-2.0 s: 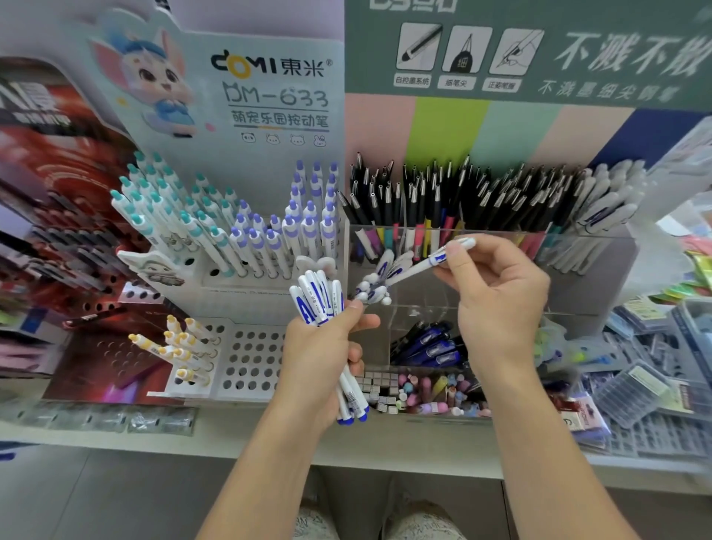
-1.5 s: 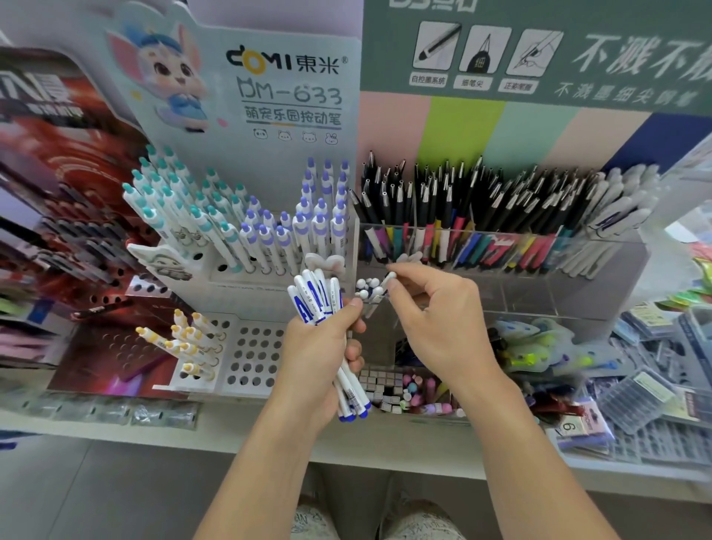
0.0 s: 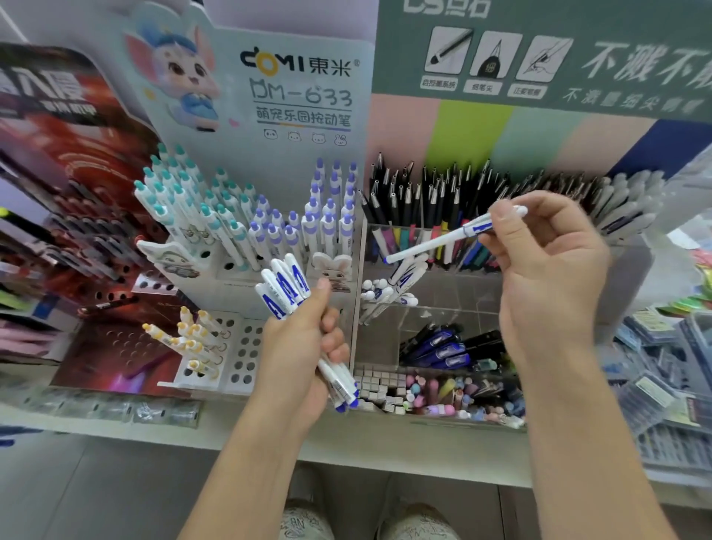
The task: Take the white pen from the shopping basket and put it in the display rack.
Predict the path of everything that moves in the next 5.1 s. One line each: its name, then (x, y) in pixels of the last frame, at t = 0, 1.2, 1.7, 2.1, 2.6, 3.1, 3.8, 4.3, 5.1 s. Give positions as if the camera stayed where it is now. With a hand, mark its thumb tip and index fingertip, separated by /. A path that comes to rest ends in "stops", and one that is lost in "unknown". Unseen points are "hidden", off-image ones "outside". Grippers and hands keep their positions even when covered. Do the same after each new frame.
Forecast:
bunch of white pens with blue trim: (308, 330) (365, 342) (333, 329) (321, 330) (336, 329) (362, 337) (332, 331) (326, 338) (371, 337)
white pen with blue clip: hidden (380, 330) (449, 251) (418, 241) (380, 283) hidden hidden hidden hidden
white pen with blue clip: hidden hidden hidden hidden hidden (385, 325) (390, 285) (376, 284) hidden
left hand: (331, 281)/(327, 301) (397, 291)/(407, 313) (346, 274)/(353, 295) (340, 275)/(343, 293) (341, 272)/(348, 287) (398, 276)/(414, 298) (352, 270)/(357, 284) (333, 266)/(351, 296) (387, 267)/(412, 287)
right hand: (494, 209)/(504, 209) (392, 268)/(384, 275) (502, 202)/(489, 208) (453, 219)/(443, 213) (389, 262)/(387, 254) (393, 255)/(390, 263) (404, 255)/(404, 235) (385, 258)/(382, 254) (385, 287)/(384, 282)

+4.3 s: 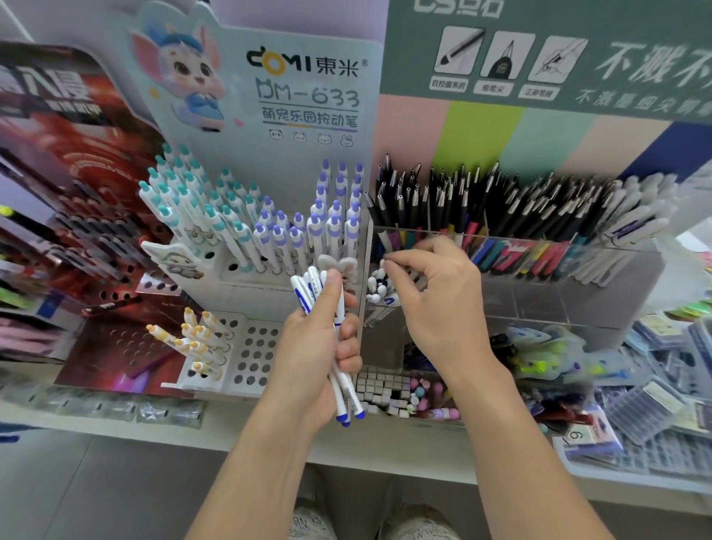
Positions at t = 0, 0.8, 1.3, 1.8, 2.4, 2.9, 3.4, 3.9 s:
bunch of white pens with blue trim: (330, 342) (376, 342) (355, 331) (343, 333) (361, 332) (381, 340) (338, 334) (336, 332)
white pen with blue clip: hidden (390, 341) (436, 254) (398, 254) hidden hidden hidden hidden
white pen with blue clip: hidden hidden hidden hidden hidden (413, 319) (464, 240) (393, 276)
left hand: (338, 269)/(356, 300) (394, 271)/(418, 291) (365, 262)/(379, 287) (339, 278)/(353, 294) (375, 265)/(385, 279) (393, 272)/(412, 293) (349, 266)/(363, 283) (336, 279)/(346, 285)
right hand: (391, 261)/(387, 257) (391, 291)/(390, 286) (468, 209)/(476, 208) (410, 231)/(420, 231) (401, 244)/(396, 243) (433, 260)/(426, 256) (528, 200)/(534, 188) (403, 255)/(406, 252)

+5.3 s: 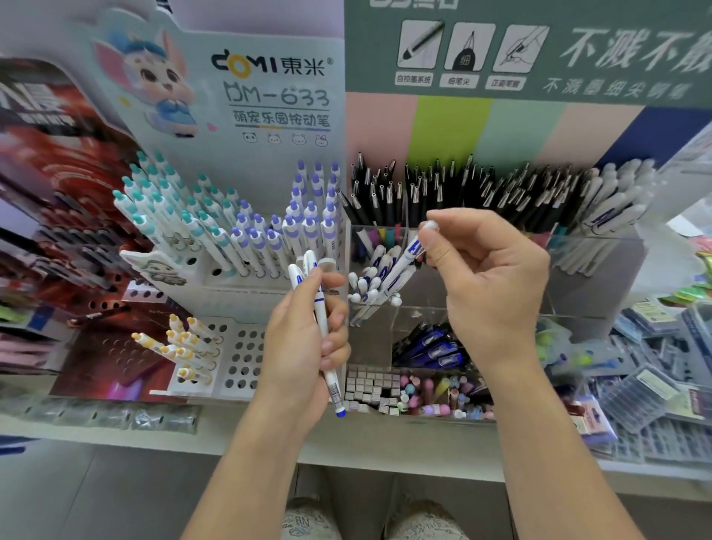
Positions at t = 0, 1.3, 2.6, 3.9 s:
white pen with blue clip: hidden (373, 332) (374, 290) hidden
white pen with blue clip: hidden (353, 323) (335, 312) (361, 287)
left hand: (318, 271)/(344, 283) (370, 275)/(396, 293) (348, 281)/(346, 262) (314, 276)/(328, 282)
right hand: (426, 232)/(431, 217) (403, 255)/(397, 258) (389, 263)/(386, 252) (362, 250)/(363, 246)

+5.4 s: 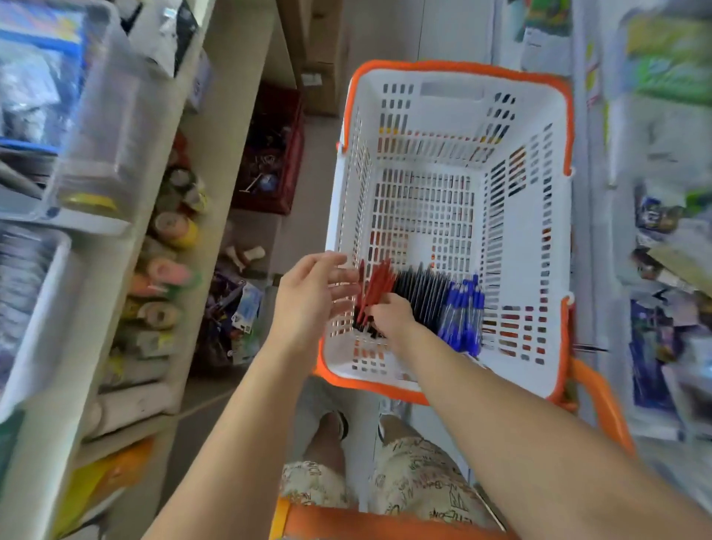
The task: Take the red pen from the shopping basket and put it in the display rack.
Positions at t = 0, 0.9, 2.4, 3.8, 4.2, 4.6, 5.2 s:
bunch of red pens: (376, 292) (377, 287) (374, 285) (372, 282) (51, 451) outside outside
left hand: (334, 258)/(347, 259) (286, 242)/(303, 248) (292, 255)/(310, 261) (316, 248)/(319, 259) (2, 367)/(9, 397) outside unknown
right hand: (369, 316)/(361, 309) (362, 298)/(382, 298) (367, 296)/(391, 288) (348, 295)/(344, 291) (55, 434)/(82, 437) outside unknown

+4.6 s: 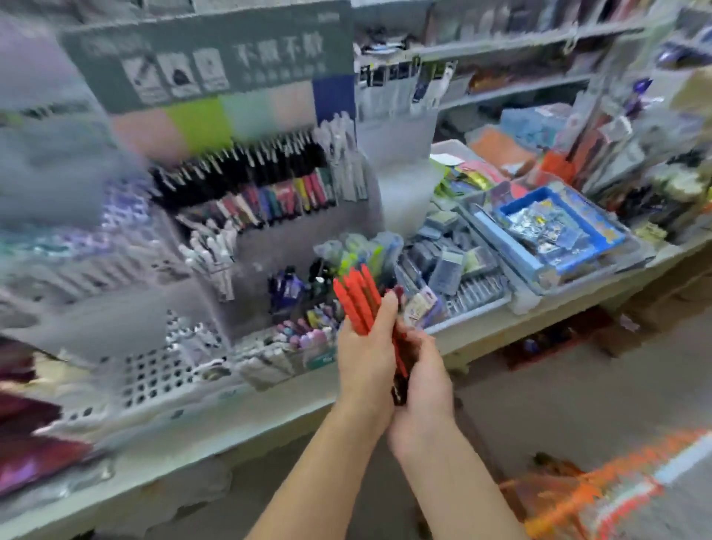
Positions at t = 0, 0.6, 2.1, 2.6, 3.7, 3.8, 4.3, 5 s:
bunch of red pens: (374, 328) (242, 289) (207, 237) (228, 240) (189, 242) (192, 241) (198, 237) (207, 247)
red pen with black end: hidden (261, 282) (242, 230) stops
red pen with black end: hidden hidden hidden (221, 216) (239, 216) (240, 215) (245, 214) (211, 197)
left hand: (390, 294)/(394, 307) (275, 265)/(277, 280) (216, 200)/(234, 217) (244, 209)/(262, 223) (194, 207)/(219, 219) (197, 206)/(222, 219) (203, 203)/(228, 216) (217, 217)/(238, 221)
right hand: (404, 326)/(377, 324) (255, 248)/(256, 262) (256, 177)/(263, 180) (253, 209)/(251, 215) (267, 224)/(261, 233) (266, 225)/(264, 236) (252, 237)/(263, 218) (263, 196)/(265, 186)

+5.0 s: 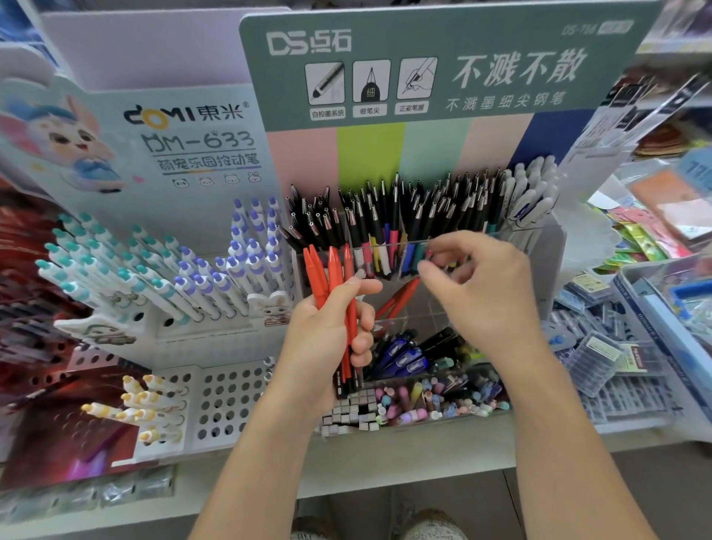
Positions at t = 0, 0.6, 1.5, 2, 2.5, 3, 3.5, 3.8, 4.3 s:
bunch of red pens: (339, 317) (342, 318) (323, 318) (343, 316) (321, 306) (313, 300) (320, 301) (327, 299) (301, 307)
red pen with black end: hidden (432, 275) (390, 299) (390, 287) stops
red pen with black end: hidden hidden hidden (356, 312) (421, 263) (395, 288) stops
red pen with black end: hidden hidden hidden hidden hidden hidden (332, 293) (346, 288) (441, 249)
left hand: (359, 281)/(381, 288) (365, 274)/(385, 299) (343, 273)/(343, 280) (366, 273)/(371, 281) (331, 259)/(352, 271) (315, 265)/(325, 283) (330, 258)/(337, 262) (348, 259)/(353, 265) (309, 260)/(335, 278)
right hand: (420, 261)/(423, 245) (440, 238)/(429, 251) (399, 285)/(399, 270) (417, 245)/(418, 246) (462, 224)/(451, 226) (405, 266)/(402, 258) (393, 277)/(402, 275) (401, 242)/(390, 251) (497, 223)/(481, 215)

